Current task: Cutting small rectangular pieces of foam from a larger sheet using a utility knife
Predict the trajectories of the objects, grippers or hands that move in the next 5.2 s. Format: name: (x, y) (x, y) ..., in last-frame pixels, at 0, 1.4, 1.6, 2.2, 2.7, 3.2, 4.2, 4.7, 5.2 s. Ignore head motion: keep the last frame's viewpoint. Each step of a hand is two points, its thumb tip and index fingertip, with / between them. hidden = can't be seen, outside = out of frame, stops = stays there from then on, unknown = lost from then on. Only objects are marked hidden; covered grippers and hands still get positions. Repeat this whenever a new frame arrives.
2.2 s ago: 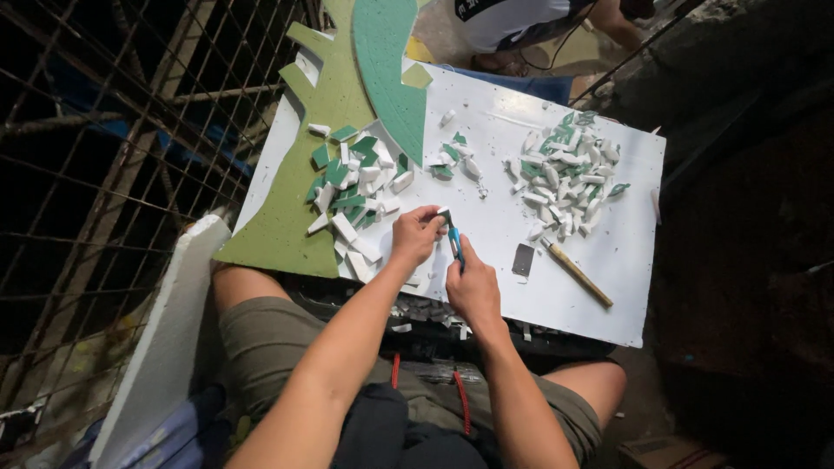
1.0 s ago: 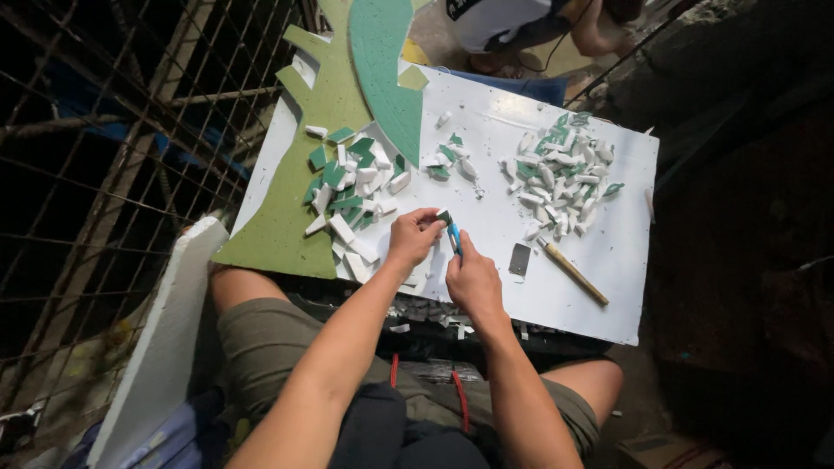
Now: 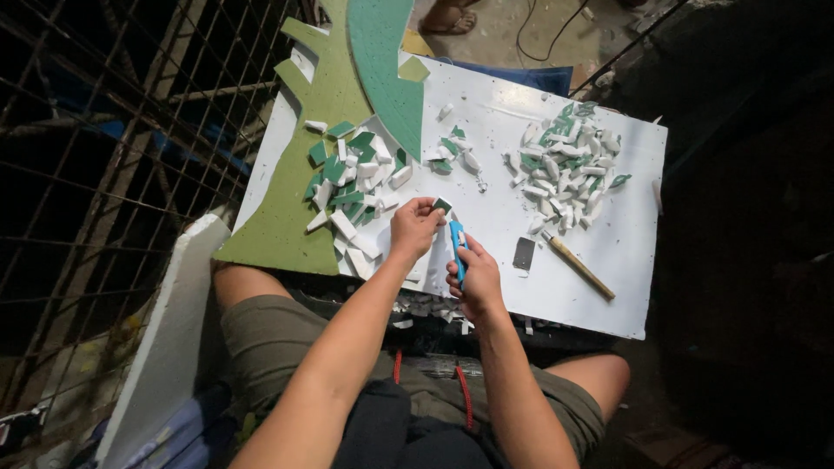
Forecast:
blue utility knife: (457, 244) (455, 243) (456, 243) (478, 199) (469, 217) (483, 224) (467, 247) (467, 249) (462, 244)
right hand: (460, 247)/(463, 234) (457, 248)/(456, 232) (459, 247)/(458, 233) (464, 220)/(476, 204) (458, 243)/(468, 231) (475, 240)/(479, 235) (472, 255)/(475, 231) (472, 256)/(474, 233) (468, 250)/(469, 228)

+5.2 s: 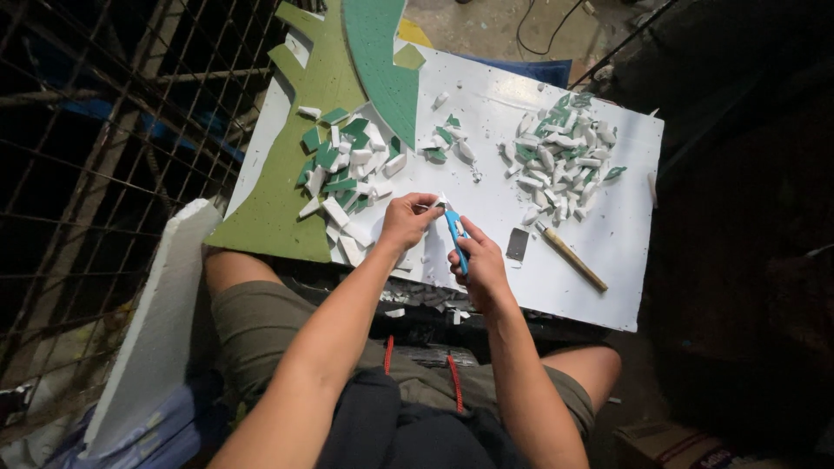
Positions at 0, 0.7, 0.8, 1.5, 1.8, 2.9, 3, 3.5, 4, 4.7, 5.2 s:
blue utility knife: (455, 233) (458, 237) (457, 237) (451, 234) (449, 234) (447, 232) (447, 234) (447, 228) (442, 222) (472, 203) (474, 199)
right hand: (461, 239)/(463, 218) (463, 241)/(464, 221) (462, 241)/(463, 219) (456, 232)/(449, 216) (454, 232)/(447, 216) (452, 235)/(453, 217) (452, 236)/(454, 217) (452, 234)/(454, 214) (447, 229)/(452, 209) (454, 216)/(469, 205) (467, 213)/(475, 204)

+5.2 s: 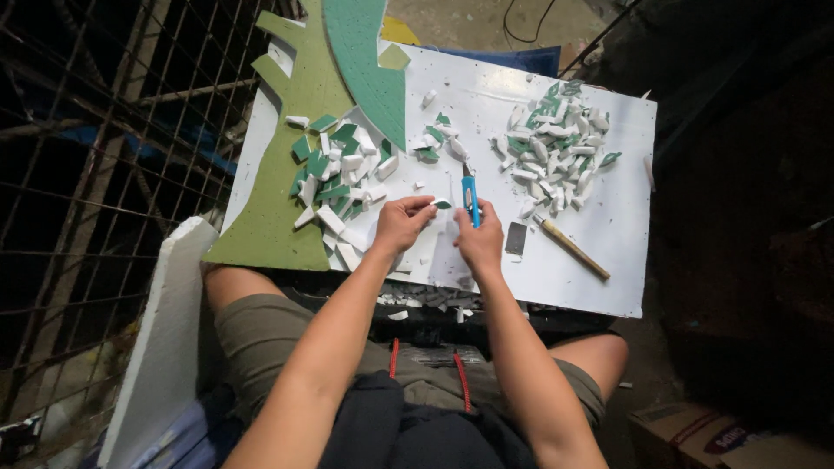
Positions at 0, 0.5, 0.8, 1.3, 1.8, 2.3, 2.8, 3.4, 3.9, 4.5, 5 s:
blue utility knife: (469, 197) (454, 231) (452, 233) (448, 229) (447, 227) (450, 230) (449, 228) (468, 225) (444, 228) (442, 225) (482, 219)
right hand: (462, 211)/(470, 201) (458, 251)/(458, 223) (457, 253)/(456, 224) (453, 248)/(452, 220) (452, 245)/(450, 218) (455, 249)/(451, 221) (455, 245)/(450, 219) (470, 246)/(471, 218) (458, 265)/(447, 232) (454, 263)/(445, 228) (474, 233)/(483, 219)

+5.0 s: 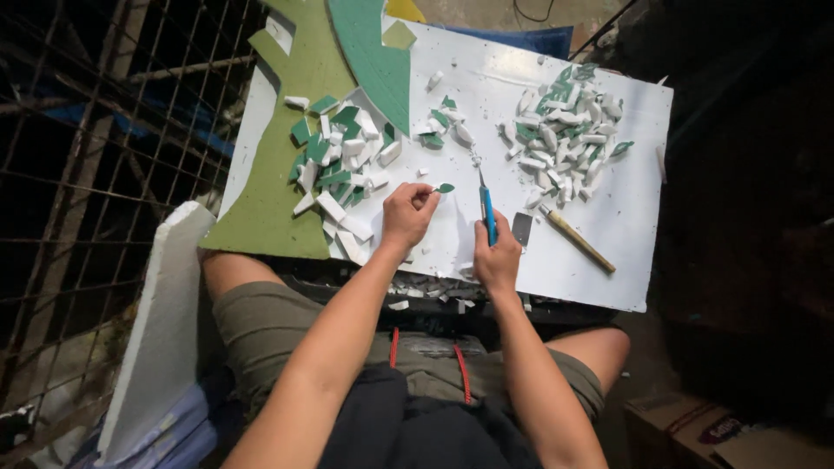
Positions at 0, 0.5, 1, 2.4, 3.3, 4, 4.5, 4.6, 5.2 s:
blue utility knife: (486, 208) (497, 209) (494, 208) (493, 208) (491, 207) (473, 204) (477, 203) (470, 206) (454, 206)
small green and white foam piece: (444, 189) (435, 167) (425, 157) (427, 103) stops
small green and white foam piece: (378, 180) (378, 180) (378, 180) hidden (436, 182) (434, 175) (440, 176) stops
left hand: (438, 195)/(432, 192) (429, 176)/(424, 174) (437, 158)/(425, 151) (391, 172)/(394, 152) (442, 186)/(435, 177) (437, 186)/(436, 165) stops
right hand: (478, 224)/(488, 209) (488, 221)/(495, 216) (487, 224)/(493, 218) (486, 223)/(492, 217) (486, 224)/(491, 217) (467, 225)/(472, 206) (468, 226)/(480, 196) (462, 230)/(472, 195) (455, 232)/(458, 195)

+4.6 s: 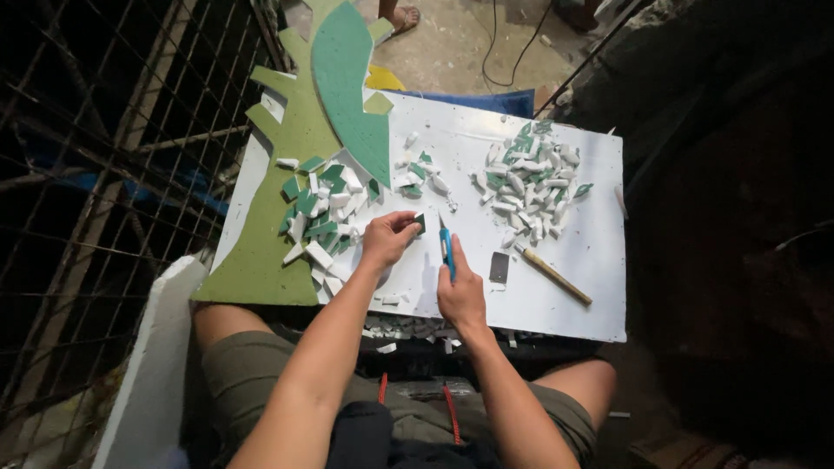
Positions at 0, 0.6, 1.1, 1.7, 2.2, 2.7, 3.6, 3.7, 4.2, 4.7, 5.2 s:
blue utility knife: (447, 246) (432, 247) (431, 246) (430, 243) (430, 245) (429, 247) (426, 250) (426, 249) (439, 255) (430, 259) (429, 258)
right hand: (441, 269)/(449, 236) (435, 272)/(436, 237) (436, 270)/(433, 236) (436, 269)/(432, 236) (434, 268)/(432, 236) (432, 271)/(430, 240) (426, 274)/(426, 244) (427, 273)/(426, 243) (441, 275)/(445, 250) (434, 263)/(437, 247) (434, 261)/(436, 247)

